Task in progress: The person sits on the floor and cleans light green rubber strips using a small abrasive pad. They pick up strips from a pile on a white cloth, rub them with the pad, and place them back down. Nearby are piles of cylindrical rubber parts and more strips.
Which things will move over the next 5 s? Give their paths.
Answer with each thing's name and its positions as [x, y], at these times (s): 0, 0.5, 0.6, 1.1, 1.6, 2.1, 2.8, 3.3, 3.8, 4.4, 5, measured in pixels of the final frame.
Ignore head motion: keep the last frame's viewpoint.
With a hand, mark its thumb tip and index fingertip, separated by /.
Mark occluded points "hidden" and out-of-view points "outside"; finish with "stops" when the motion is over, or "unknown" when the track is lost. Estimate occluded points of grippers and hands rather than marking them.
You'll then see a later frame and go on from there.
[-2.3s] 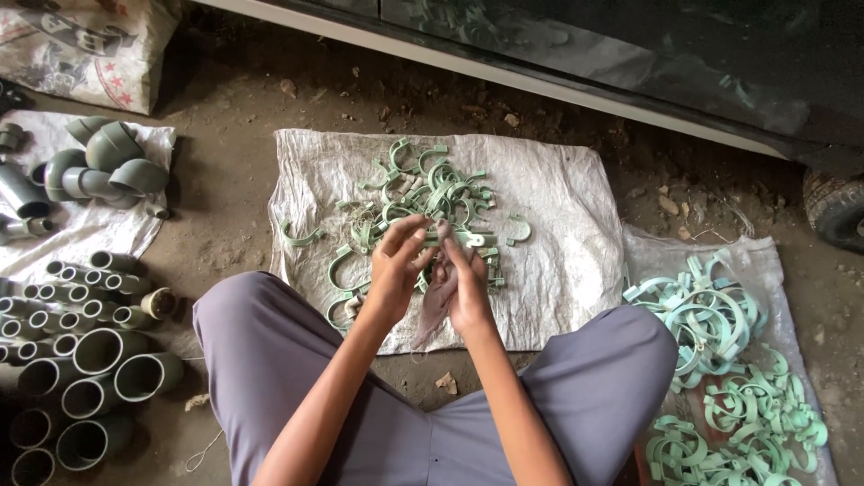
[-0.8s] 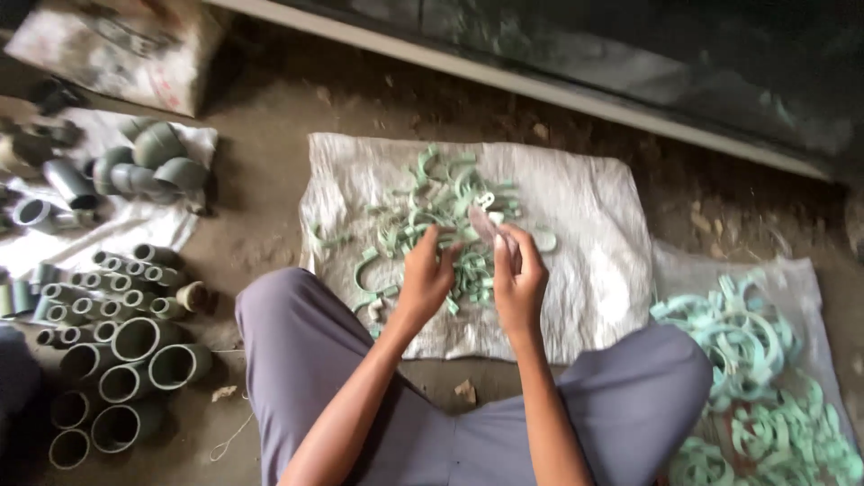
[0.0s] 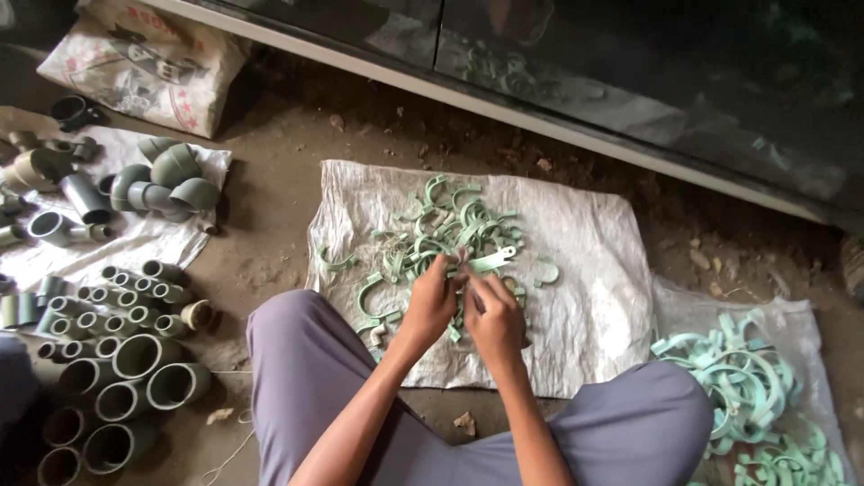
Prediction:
light green curved pipe clamp: [475, 266] [478, 273] [481, 273] [481, 290] [494, 298] [508, 306] [506, 288] [506, 278] [482, 263] [471, 258] [477, 263]
pinkish-brown cleaning pad: [467, 274] [475, 282] [477, 284] [462, 305] [470, 305] [480, 306] [478, 285] [477, 288] [476, 293] [475, 284] [470, 284]
left hand: [458, 275]/[463, 263] [461, 287]/[458, 277] [458, 289]/[457, 282] [451, 304]/[451, 305] [472, 304]/[474, 286] [480, 320]/[481, 282] [488, 298]/[487, 281] [475, 291]/[477, 267] [454, 268]/[459, 248] [438, 264]/[443, 249] [451, 272]/[451, 256]
right hand: [471, 287]/[461, 268] [470, 291]/[462, 267] [470, 288]/[462, 265] [465, 301]/[462, 279] [469, 320]/[468, 286] [475, 318]/[471, 289] [491, 298]/[474, 311] [477, 304]/[477, 292] [470, 289]/[465, 252] [469, 279]/[463, 251] [478, 287]/[466, 258]

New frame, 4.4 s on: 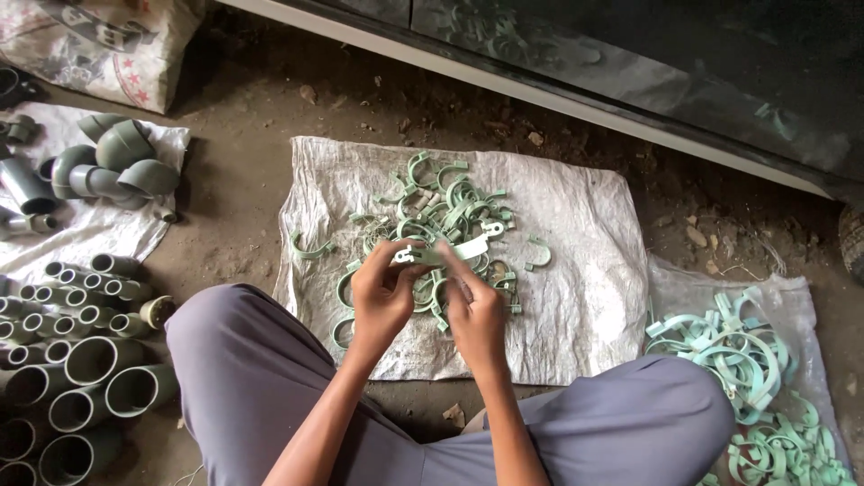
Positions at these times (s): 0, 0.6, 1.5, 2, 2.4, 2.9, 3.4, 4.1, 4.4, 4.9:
light green curved pipe clamp: [454, 254] [460, 260] [448, 254] [434, 264] [432, 263] [421, 267] [457, 272] [468, 241] [473, 242] [478, 256]
pinkish-brown cleaning pad: [459, 283] [453, 283] [445, 283] hidden hidden hidden hidden [496, 310] [498, 302] [461, 333]
left hand: [415, 261]/[420, 244] [430, 271]/[430, 253] [415, 273]/[411, 253] [423, 293]/[407, 266] [401, 276]/[395, 254] [407, 292]/[407, 272] [432, 292]/[437, 277] [444, 266]/[445, 243] [456, 263]/[459, 246] [461, 270]/[468, 256]
right hand: [451, 277]/[444, 246] [462, 287]/[447, 254] [448, 280]/[438, 252] [426, 288]/[414, 283] [419, 288]/[409, 294] [405, 298]/[398, 289] [463, 284]/[450, 275] [525, 266]/[523, 237] [520, 262]/[507, 256] [485, 272]/[484, 262]

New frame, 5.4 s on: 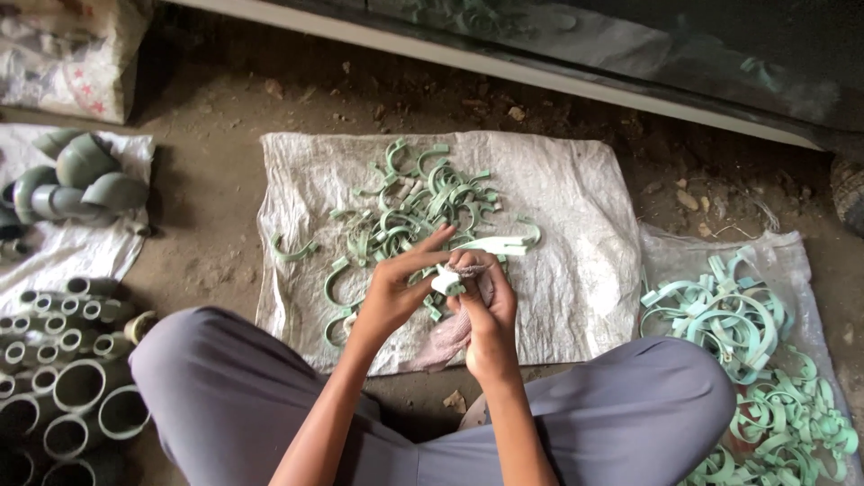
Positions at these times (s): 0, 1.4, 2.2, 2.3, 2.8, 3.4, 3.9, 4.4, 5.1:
light green curved pipe clamp: [473, 251] [453, 258] [448, 257] [447, 254] [446, 252] [443, 256] [444, 256] [441, 235] [456, 249]
pinkish-brown cleaning pad: [448, 331] [438, 309] [454, 299] [454, 304] [443, 312] [436, 312] [430, 295] [424, 272] [442, 285]
left hand: [450, 279]/[459, 256] [409, 282]/[432, 266] [406, 269]/[429, 262] [404, 269]/[423, 261] [408, 271]/[425, 255] [396, 275]/[427, 254] [408, 278]/[427, 261] [414, 255]/[429, 242] [417, 266]/[441, 252]
right hand: [461, 272]/[461, 267] [434, 273]/[430, 270] [438, 282]/[443, 261] [442, 282]/[448, 262] [443, 273]/[446, 255] [426, 283]/[424, 270] [433, 270]/[432, 268] [426, 249]/[426, 246] [441, 262]/[440, 268]

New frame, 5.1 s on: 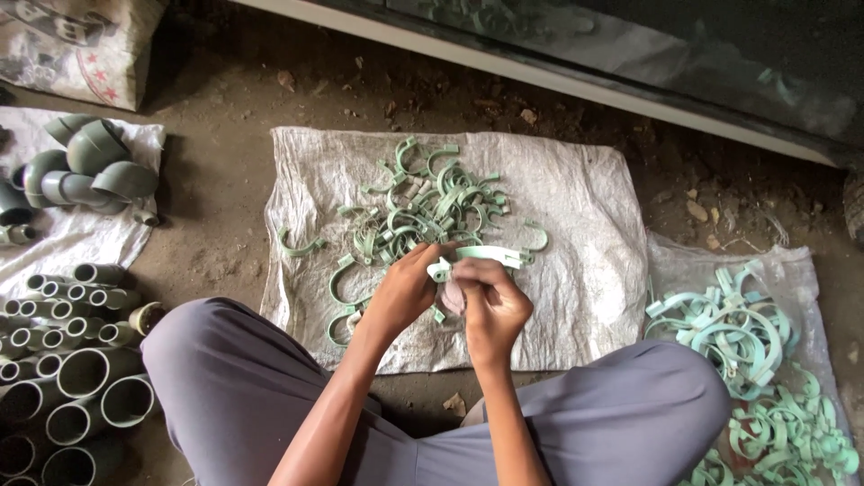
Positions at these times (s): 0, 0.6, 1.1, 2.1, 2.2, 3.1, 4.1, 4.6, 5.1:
light green curved pipe clamp: [470, 254] [460, 256] [458, 258] [455, 259] [456, 258] [418, 236] [479, 269] [450, 271] [442, 300]
pinkish-brown cleaning pad: [455, 290] [445, 297] [440, 298] [433, 301] [434, 301] [484, 302] [474, 318] [471, 287] [458, 319]
left hand: [429, 269]/[455, 256] [418, 271]/[445, 259] [422, 271]/[443, 260] [419, 278]/[440, 262] [416, 280]/[440, 259] [400, 252]/[412, 242] [456, 299]/[470, 269] [439, 262]/[456, 261] [445, 294]/[459, 274]
right hand: [455, 267]/[454, 273] [451, 269]/[452, 276] [445, 272]/[445, 276] [440, 278]/[441, 275] [441, 278]/[440, 273] [499, 274]/[502, 273] [477, 267]/[477, 257] [459, 276]/[454, 272] [460, 285]/[453, 287]

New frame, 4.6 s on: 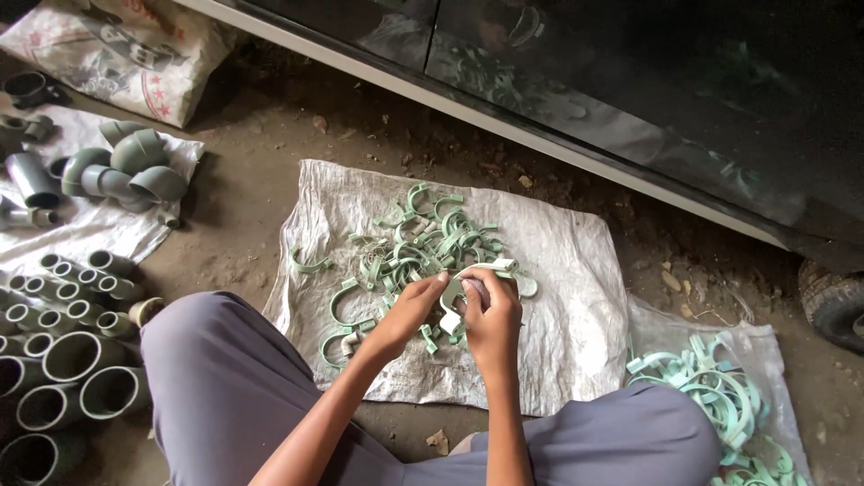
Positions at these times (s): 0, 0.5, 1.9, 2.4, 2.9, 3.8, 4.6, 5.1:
light green curved pipe clamp: [456, 281] [451, 297] [456, 254] [440, 260] [477, 272] [464, 294] [423, 306] [437, 274]
pinkish-brown cleaning pad: [475, 292] [465, 311] [455, 335] [479, 316] [501, 283] [485, 294] [470, 314] [486, 309]
left hand: [447, 272]/[459, 279] [453, 293]/[464, 282] [433, 275]/[438, 254] [429, 270]/[438, 263] [468, 278]/[476, 273] [452, 279]/[469, 286] [440, 265]/[437, 296] [437, 280]/[433, 279]
right hand: [466, 281]/[462, 278] [470, 281]/[464, 282] [476, 280]/[479, 272] [492, 266]/[500, 260] [504, 260]/[508, 258] [491, 265]/[478, 270] [451, 276]/[449, 307] [505, 267]/[488, 271]

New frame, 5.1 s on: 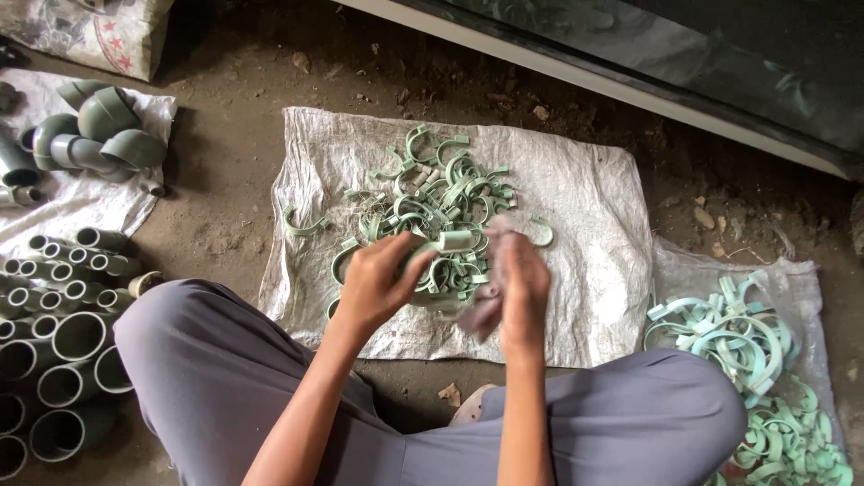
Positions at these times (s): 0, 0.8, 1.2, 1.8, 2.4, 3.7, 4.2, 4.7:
pinkish-brown cleaning pad: [487, 290] [498, 272] [478, 259] [475, 283] [474, 268] [489, 283] [451, 267] [454, 271]
left hand: [432, 256]/[427, 254] [429, 263]/[426, 232] [426, 264]/[425, 235] [416, 265]/[413, 237] [415, 264]/[410, 231] [423, 264]/[425, 238] [431, 269]/[422, 243] [436, 271]/[427, 244]
right hand: [508, 242]/[489, 244] [545, 247]/[524, 216] [470, 258]/[474, 243] [468, 271]/[454, 253] [478, 267]/[464, 248] [502, 262]/[500, 246] [459, 261]/[449, 255] [471, 261]/[450, 256]

